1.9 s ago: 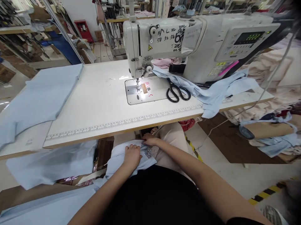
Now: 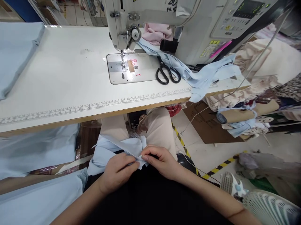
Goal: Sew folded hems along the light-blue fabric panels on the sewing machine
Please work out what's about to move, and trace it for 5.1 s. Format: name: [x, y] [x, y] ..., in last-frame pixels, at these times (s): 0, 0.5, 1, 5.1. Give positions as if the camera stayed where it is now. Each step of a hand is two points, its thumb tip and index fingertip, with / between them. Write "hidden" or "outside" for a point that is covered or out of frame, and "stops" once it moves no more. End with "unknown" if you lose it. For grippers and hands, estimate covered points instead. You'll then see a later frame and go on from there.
light-blue fabric panel: [113, 150] [117, 146] [115, 147] outside
left hand: [134, 165]/[139, 165] [137, 164]/[140, 166] [137, 163]/[141, 165] outside
right hand: [142, 156]/[141, 161] [143, 157]/[140, 162] [144, 157]/[140, 162] [74, 186]/[78, 182]

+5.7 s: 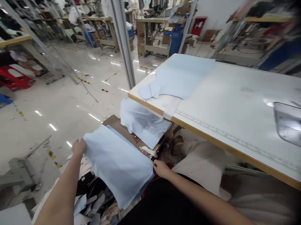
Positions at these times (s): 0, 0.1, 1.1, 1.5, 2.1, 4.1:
light-blue fabric panel: [118, 164] [118, 163] [115, 149] [115, 149] [115, 149] hidden
light-blue fabric panel: [143, 122] [143, 122] [140, 119] [140, 119] [148, 122] [282, 157]
left hand: [88, 136]/[83, 133] [93, 133]/[89, 130] [165, 126]/[164, 123] [165, 123]/[164, 120] [163, 149]/[164, 152] [291, 128]/[290, 119]
right hand: [150, 165]/[152, 164] [151, 164]/[152, 163] [166, 163]/[163, 164] [166, 164]/[163, 164] [163, 138]/[161, 140] [242, 192]/[241, 177]

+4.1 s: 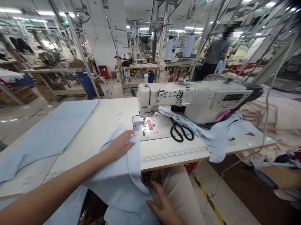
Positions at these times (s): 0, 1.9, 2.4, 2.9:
light-blue fabric panel: [118, 178] hidden [135, 126] [135, 126]
light-blue folded fabric strip: hidden [190, 120] [197, 121] [168, 167]
right hand: [149, 204]/[148, 185] [201, 126]/[200, 126] [194, 130]/[188, 129] [187, 205]/[177, 178]

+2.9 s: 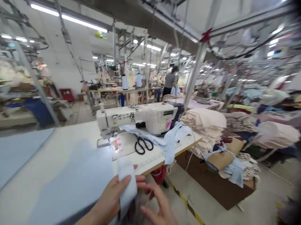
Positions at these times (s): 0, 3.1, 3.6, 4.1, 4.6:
light-blue fabric panel: [75, 184] [81, 190] [81, 189] [77, 180] [79, 172]
light-blue folded fabric strip: [127, 184] [107, 179] [107, 177] [107, 179] [106, 175]
left hand: [132, 173]/[132, 166] [108, 151]/[105, 155] [104, 149]/[103, 150] [107, 169]/[109, 156] [107, 167]/[109, 155]

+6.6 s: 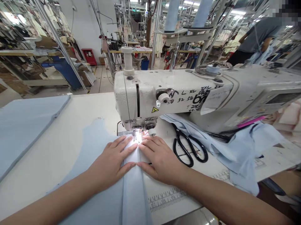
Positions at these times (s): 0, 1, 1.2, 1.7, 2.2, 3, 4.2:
light-blue fabric panel: [96, 175] [95, 201] [96, 200] [98, 196] [95, 186] [91, 190] [98, 170]
light-blue folded fabric strip: [135, 187] [139, 217] [140, 216] [141, 209] [138, 196] [134, 188] [138, 176]
left hand: [133, 161]/[138, 144] outside outside [136, 196]/[143, 183] [136, 203]/[144, 183] [131, 158]/[137, 146] [132, 195]/[143, 183]
right hand: [137, 162]/[138, 148] outside outside outside outside [148, 201]/[139, 178] outside

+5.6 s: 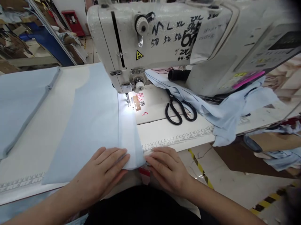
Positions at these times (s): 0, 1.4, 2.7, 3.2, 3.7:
light-blue fabric panel: [92, 125] [93, 130] [86, 124] [87, 115] [90, 100]
light-blue folded fabric strip: [129, 128] [130, 127] [128, 123] [125, 115] [122, 104]
left hand: [121, 170]/[131, 159] [130, 168]/[139, 165] [127, 154]/[135, 151] [123, 146]/[132, 133] [121, 124]/[130, 116]
right hand: [156, 168]/[146, 162] [142, 169]/[139, 176] [142, 170]/[136, 166] [137, 158]/[131, 156] [133, 127]/[131, 131]

